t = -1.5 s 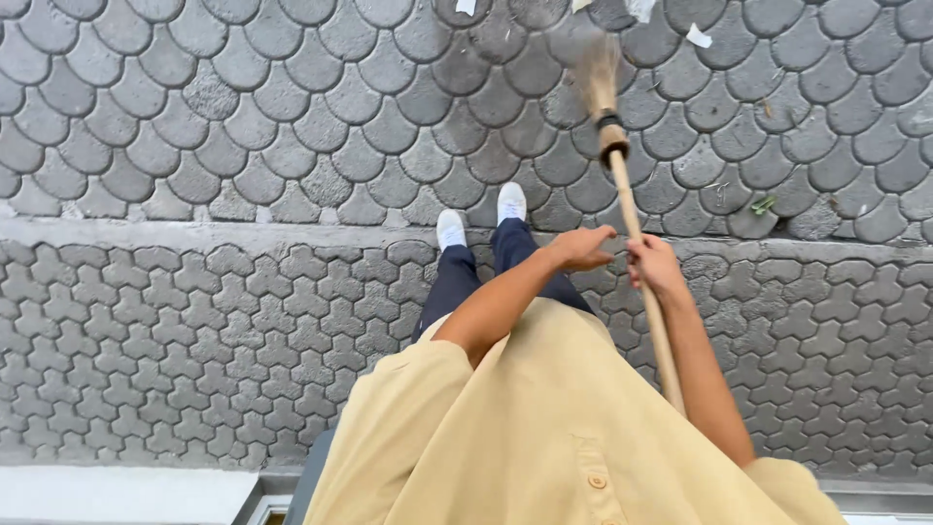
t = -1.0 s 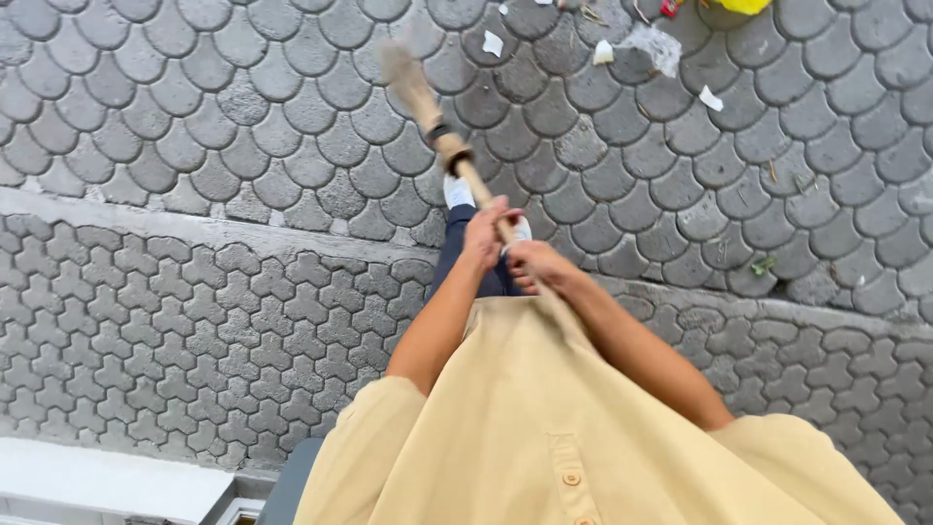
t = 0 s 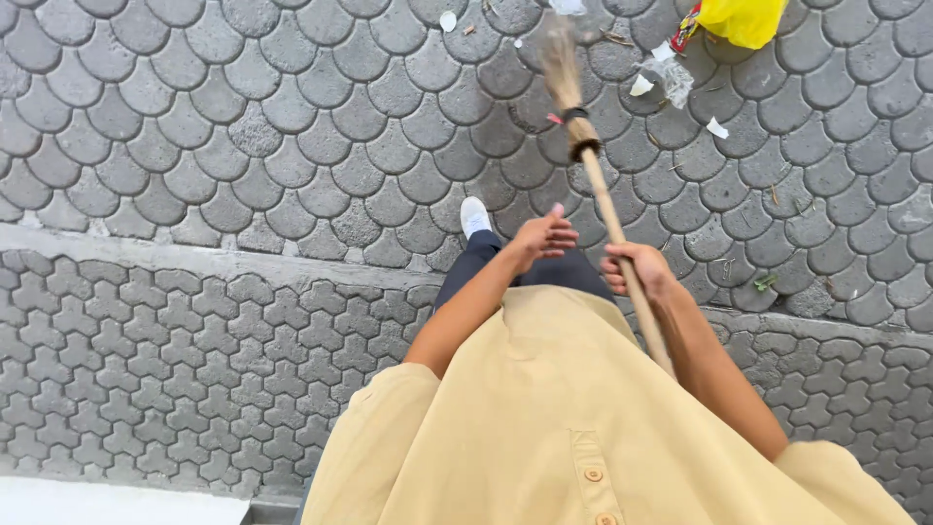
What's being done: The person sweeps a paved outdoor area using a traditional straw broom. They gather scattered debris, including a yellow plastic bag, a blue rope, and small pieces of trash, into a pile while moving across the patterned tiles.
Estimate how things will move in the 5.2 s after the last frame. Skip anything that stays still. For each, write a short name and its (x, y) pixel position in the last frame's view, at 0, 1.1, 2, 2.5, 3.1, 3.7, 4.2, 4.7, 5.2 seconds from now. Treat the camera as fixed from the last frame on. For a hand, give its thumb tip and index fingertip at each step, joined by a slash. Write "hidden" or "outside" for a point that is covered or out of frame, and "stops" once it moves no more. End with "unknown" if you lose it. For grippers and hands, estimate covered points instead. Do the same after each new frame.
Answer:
straw broom with wooden handle: (595, 175) (630, 58) outside outside outside outside outside outside outside
clear plastic strip: (567, 6) outside outside stops
left hand: (557, 205)/(566, 225) (649, 109)/(643, 126) (445, 42)/(448, 48) outside outside outside outside outside outside
right hand: (607, 248)/(605, 253) (646, 142)/(663, 126) (493, 34)/(500, 24) outside outside outside outside outside outside

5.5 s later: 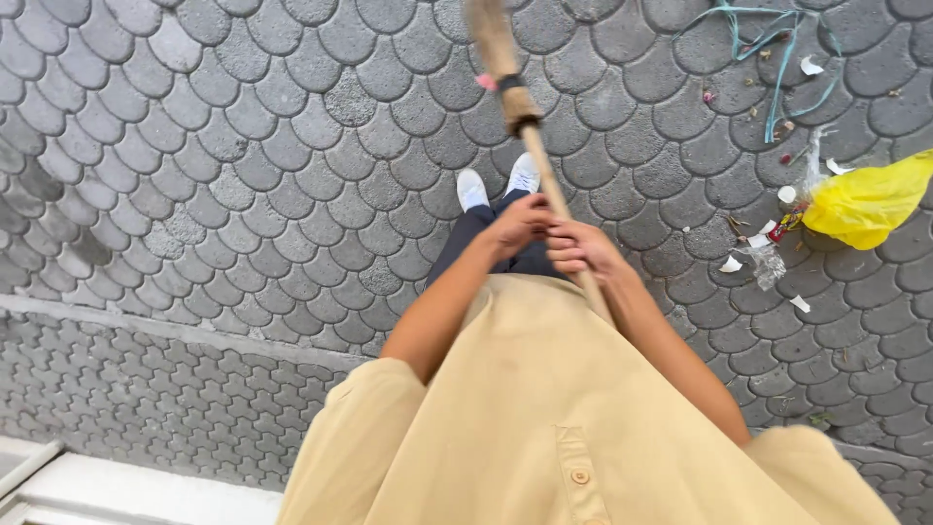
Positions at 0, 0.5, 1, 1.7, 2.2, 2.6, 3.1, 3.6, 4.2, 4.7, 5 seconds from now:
straw broom with wooden handle: (538, 152) (525, 137) (468, 76) (572, 7) outside outside outside outside outside outside outside
left hand: (560, 222)/(558, 201) (530, 188)/(527, 180) (488, 138)/(485, 135) (492, 66)/(499, 74) (394, 15)/(395, 25) outside outside outside outside outside outside
right hand: (552, 232)/(555, 226) (536, 194)/(536, 192) (480, 167)/(479, 161) (549, 95)/(555, 90) (400, 40)/(400, 37) outside outside outside outside outside outside

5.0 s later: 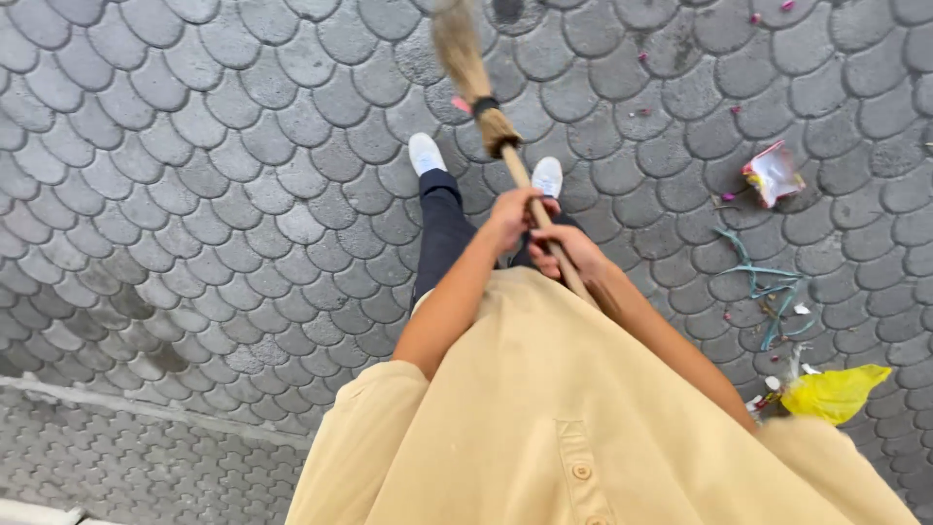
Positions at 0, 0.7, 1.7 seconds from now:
straw broom with wooden handle: (518, 169) (539, 144) outside
left hand: (541, 192)/(541, 196) (486, 176)/(488, 177) (523, 16)/(512, 54)
right hand: (532, 238)/(534, 244) (523, 194)/(529, 185) (517, 68)/(513, 66)

